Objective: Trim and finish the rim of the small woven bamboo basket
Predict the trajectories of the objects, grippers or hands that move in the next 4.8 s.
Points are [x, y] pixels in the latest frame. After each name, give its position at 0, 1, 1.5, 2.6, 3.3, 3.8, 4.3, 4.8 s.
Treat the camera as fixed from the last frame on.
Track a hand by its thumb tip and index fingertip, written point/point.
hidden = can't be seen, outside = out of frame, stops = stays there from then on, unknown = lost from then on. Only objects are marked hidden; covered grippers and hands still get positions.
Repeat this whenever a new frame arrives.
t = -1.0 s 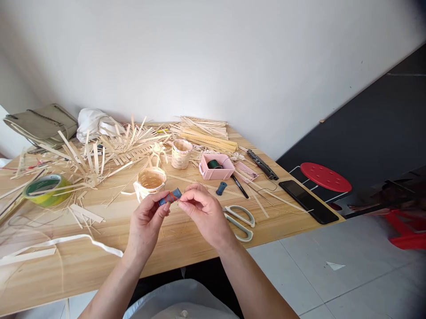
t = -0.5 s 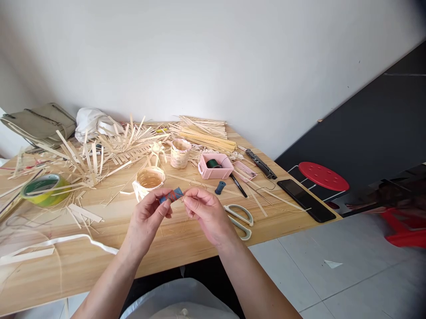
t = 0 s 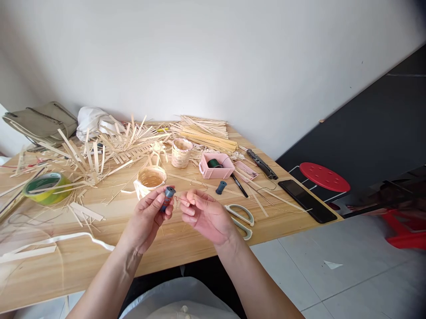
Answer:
blue spool of reddish-brown thread: [167, 198] [173, 212] [162, 190] [175, 191] [177, 191] [172, 189] [175, 194] [177, 195]
left hand: [168, 195]/[173, 189] [172, 203]/[176, 200] [162, 192]/[162, 183] [171, 188]/[168, 192] [171, 187]/[168, 191] [166, 192]/[175, 190] [170, 191]/[178, 192] [178, 193]/[181, 192]
right hand: [191, 199]/[194, 205] [187, 186]/[189, 196] [193, 199]/[193, 213] [186, 193]/[182, 193] [191, 199]/[196, 209] [195, 191]/[198, 201] [191, 191]/[182, 196] [195, 188]/[187, 193]

